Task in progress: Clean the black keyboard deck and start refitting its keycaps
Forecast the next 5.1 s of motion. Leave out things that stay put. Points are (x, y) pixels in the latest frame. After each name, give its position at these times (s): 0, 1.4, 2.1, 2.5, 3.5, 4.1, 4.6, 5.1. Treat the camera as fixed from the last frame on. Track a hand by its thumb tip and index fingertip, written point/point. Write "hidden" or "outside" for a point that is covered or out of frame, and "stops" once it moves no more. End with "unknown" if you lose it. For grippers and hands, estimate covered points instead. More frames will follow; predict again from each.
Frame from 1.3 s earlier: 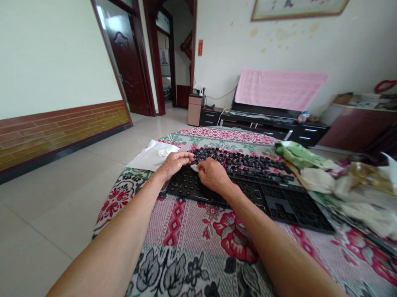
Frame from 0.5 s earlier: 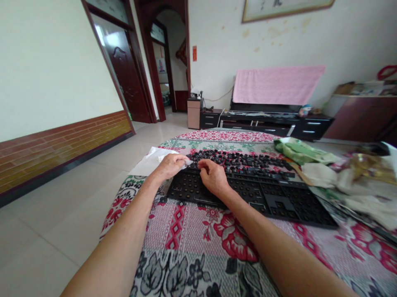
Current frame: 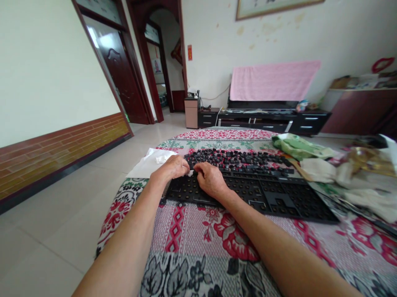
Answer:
small folded white wipe: (190, 172) (177, 164) (178, 170) (179, 175) (179, 175) (204, 180) (176, 184) (191, 183)
left hand: (187, 171)/(189, 173) (176, 165)/(177, 163) unknown
right hand: (201, 173)/(194, 170) (201, 174)/(194, 170) (201, 174)/(193, 171) (216, 183)/(212, 179) (221, 188)/(217, 184) stops

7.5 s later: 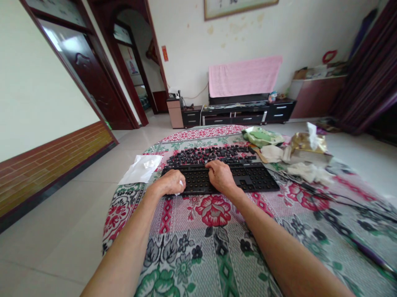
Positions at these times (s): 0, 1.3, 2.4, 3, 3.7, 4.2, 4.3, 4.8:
small folded white wipe: (181, 186) (202, 164) (201, 170) (174, 173) (165, 175) (186, 175) (185, 172) (193, 170)
left hand: (179, 189)/(184, 191) (201, 167)/(201, 164) (169, 169)/(169, 167) (165, 170)/(168, 166) (164, 170)/(167, 166) (164, 170)/(167, 166) (167, 168)/(169, 164) (175, 170)/(177, 171)
right hand: (212, 170)/(206, 168) (204, 169)/(204, 164) (208, 173)/(202, 170) (179, 173)/(173, 173) (170, 178)/(168, 178) (191, 176)/(186, 176) (191, 173)/(185, 172) (198, 170)/(195, 172)

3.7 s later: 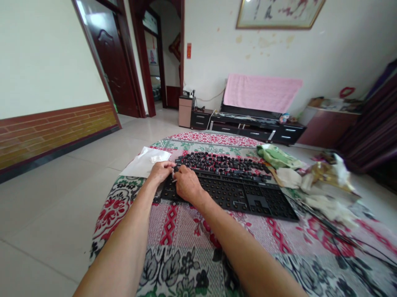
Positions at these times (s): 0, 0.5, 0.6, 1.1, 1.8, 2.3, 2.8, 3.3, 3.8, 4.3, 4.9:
small folded white wipe: (174, 176) (196, 180) (196, 178) (204, 177) (213, 181) (210, 180) (216, 182) (221, 182) (235, 185) (228, 180) (226, 187)
left hand: (172, 170)/(176, 165) (172, 169)/(176, 165) (175, 167)/(178, 164) (184, 172)/(186, 173) stops
right hand: (179, 180)/(176, 179) (202, 183)/(196, 181) (203, 180)/(196, 177) (210, 177)/(206, 179) (218, 185)/(212, 184) (216, 183)/(211, 182) (225, 185)/(218, 186) (229, 184)/(222, 182) (243, 187)/(234, 185) (236, 179)/(229, 180) (238, 188)/(227, 188)

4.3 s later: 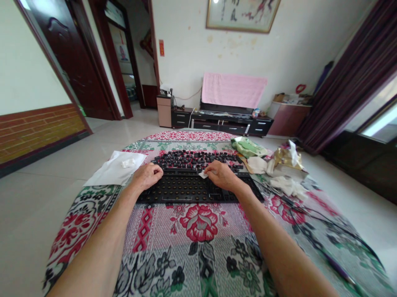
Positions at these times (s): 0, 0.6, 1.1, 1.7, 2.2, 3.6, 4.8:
small folded white wipe: (203, 174) (202, 181) (220, 178) (217, 177) (219, 182) (218, 199) (204, 171)
left hand: (160, 173)/(161, 176) (160, 173)/(161, 175) (161, 173)/(161, 175) (161, 173)/(161, 175) (161, 173)/(161, 175) (161, 173)/(161, 175) (149, 161)/(150, 160)
right hand: (210, 173)/(204, 175) (212, 180)/(202, 182) (228, 176)/(219, 177) (225, 178)/(218, 178) (223, 181)/(220, 185) (222, 196)/(222, 200) (207, 173)/(206, 173)

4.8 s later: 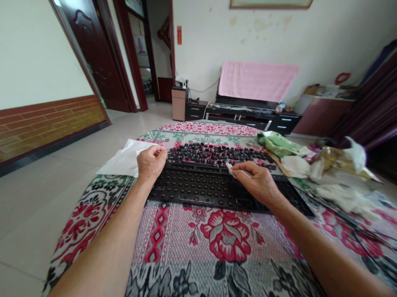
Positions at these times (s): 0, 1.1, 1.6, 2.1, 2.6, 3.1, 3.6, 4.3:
small folded white wipe: (230, 168) (205, 174) (183, 177) (160, 182) (183, 187) (174, 193) (159, 190) (185, 196)
left hand: (165, 151)/(166, 151) (168, 163)/(169, 164) stops
right hand: (235, 171)/(233, 171) (219, 179)/(209, 178) (194, 182)/(186, 184) (171, 185)/(162, 188) (195, 188)/(183, 188) (189, 196)/(176, 197) (173, 193)/(158, 193) (199, 200)/(186, 199)

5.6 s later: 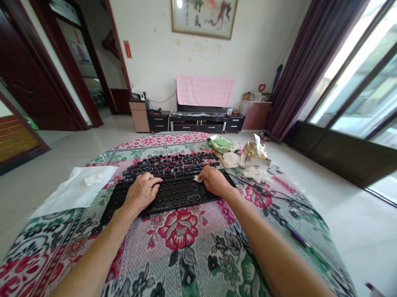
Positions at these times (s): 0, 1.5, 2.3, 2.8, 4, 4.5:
small folded white wipe: (197, 178) (218, 176) (212, 170) (219, 168) (229, 189) (237, 179)
left hand: (158, 184)/(161, 182) (159, 184)/(163, 181) (169, 184)/(172, 180) stops
right hand: (206, 177)/(199, 179) (222, 177)/(220, 179) (219, 172)/(214, 171) (225, 168)/(220, 169) (232, 188)/(230, 191) (240, 180)/(238, 184)

